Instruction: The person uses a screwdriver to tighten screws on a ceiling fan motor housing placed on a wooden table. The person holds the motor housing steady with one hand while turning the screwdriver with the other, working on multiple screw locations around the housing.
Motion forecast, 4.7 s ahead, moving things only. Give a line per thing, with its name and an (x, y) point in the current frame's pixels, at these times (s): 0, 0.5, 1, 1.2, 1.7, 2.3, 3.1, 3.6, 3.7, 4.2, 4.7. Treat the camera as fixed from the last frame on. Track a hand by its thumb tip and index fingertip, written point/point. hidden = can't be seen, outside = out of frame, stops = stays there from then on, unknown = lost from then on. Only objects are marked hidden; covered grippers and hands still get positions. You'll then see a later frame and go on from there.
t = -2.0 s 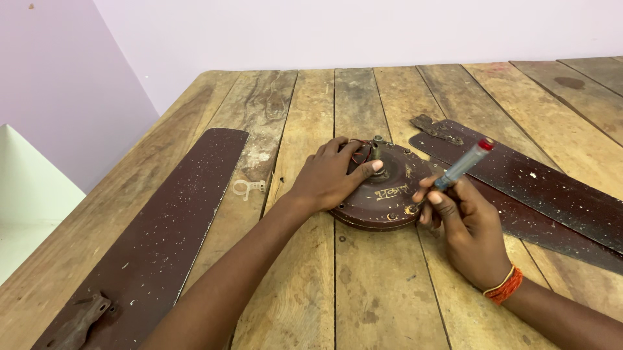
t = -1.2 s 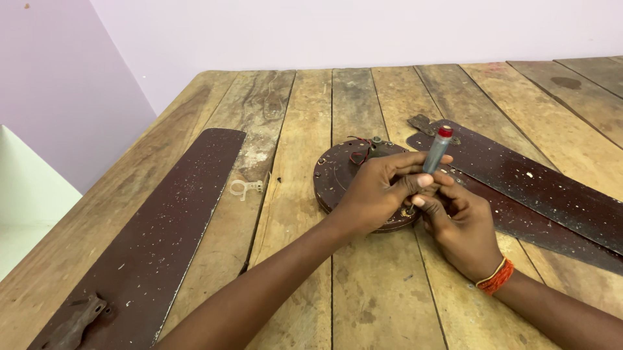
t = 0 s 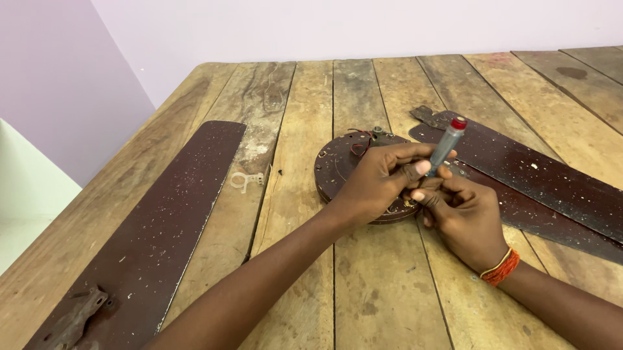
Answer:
red-capped tester screwdriver: (440, 154) (436, 153) (443, 148) (442, 147) (438, 148) (432, 148) stops
left hand: (430, 168)/(446, 153) (437, 176)/(439, 160) (430, 168)/(441, 144) (433, 172)/(441, 150) (436, 173)/(439, 154) (429, 170)/(438, 156) (431, 167)/(437, 152) (429, 166)/(445, 144) (429, 168)/(442, 151) (425, 166)/(431, 154) (433, 166)/(440, 154)

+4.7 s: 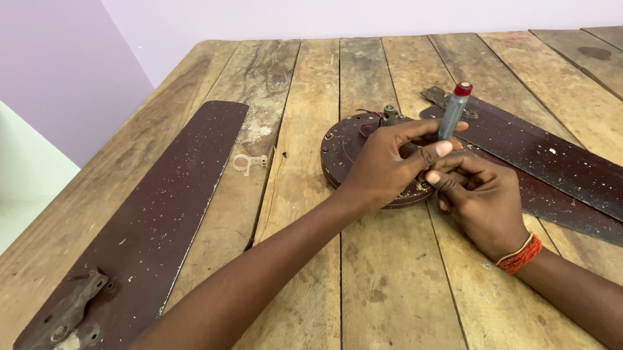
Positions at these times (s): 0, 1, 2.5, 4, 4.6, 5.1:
left hand: (452, 148)/(460, 135) (440, 142)/(449, 106) (449, 149)/(459, 125) (450, 152)/(457, 135) (449, 153)/(452, 139) (446, 150)/(459, 133)

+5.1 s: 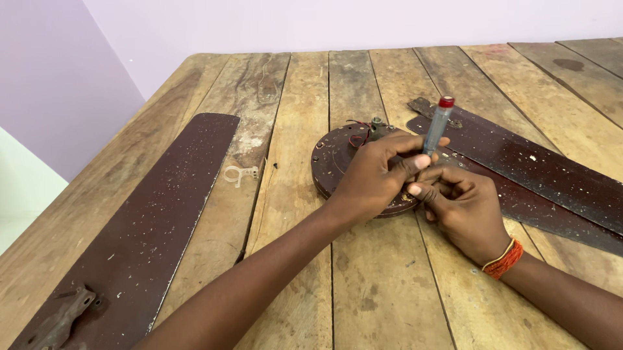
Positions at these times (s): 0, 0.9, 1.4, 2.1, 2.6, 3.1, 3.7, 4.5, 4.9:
left hand: (428, 161)/(440, 144) (426, 160)/(435, 141) (432, 165)/(432, 141) (433, 161)/(440, 140) (419, 160)/(430, 137) (434, 162)/(440, 143) (426, 157)/(438, 143) (426, 159)/(430, 134) (431, 165)/(428, 139)

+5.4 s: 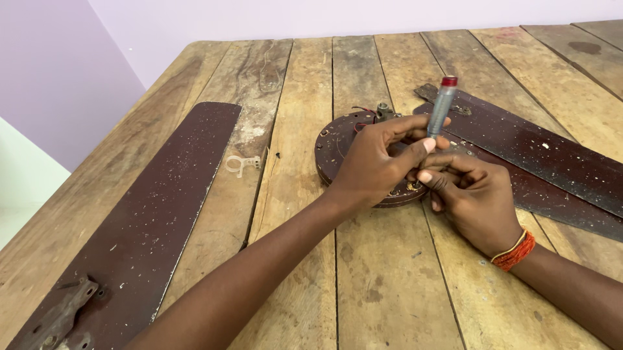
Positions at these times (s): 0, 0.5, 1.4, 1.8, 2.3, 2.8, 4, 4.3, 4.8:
left hand: (432, 145)/(442, 132) (442, 155)/(445, 131) (443, 156)/(447, 133) (433, 149)/(433, 125) (441, 159)/(440, 139) (431, 147)/(445, 132) (443, 155)/(446, 139) (436, 152)/(435, 126) (443, 153)/(445, 134)

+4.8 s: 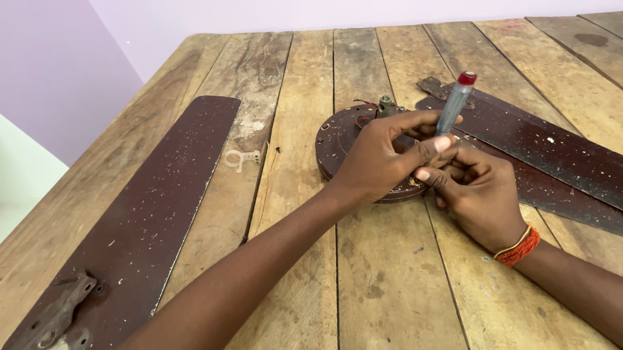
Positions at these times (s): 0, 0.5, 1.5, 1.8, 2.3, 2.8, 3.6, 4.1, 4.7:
left hand: (446, 146)/(449, 126) (430, 138)/(438, 99) (437, 136)/(441, 104) (443, 144)/(445, 119) (434, 139)/(449, 112) (439, 141)/(442, 125) (440, 143)/(446, 121) (441, 138)/(455, 114) (436, 141)/(452, 119)

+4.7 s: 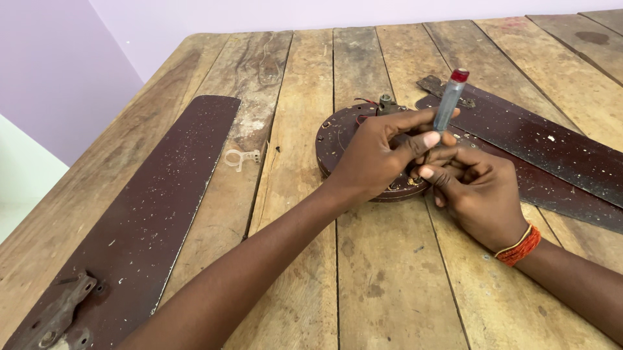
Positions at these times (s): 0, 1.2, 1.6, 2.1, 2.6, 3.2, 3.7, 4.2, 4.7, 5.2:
left hand: (437, 140)/(452, 118) (445, 149)/(444, 136) (441, 146)/(449, 128) (442, 149)/(443, 132) (444, 155)/(442, 138) (433, 147)/(442, 129) (442, 153)/(447, 132) (440, 148)/(449, 121) (432, 147)/(438, 123) (434, 143)/(446, 122)
right hand: (425, 170)/(419, 163) (420, 173)/(422, 169) (421, 174)/(422, 173) (423, 179)/(422, 175) (420, 179)/(423, 177) (419, 177)/(417, 169) stops

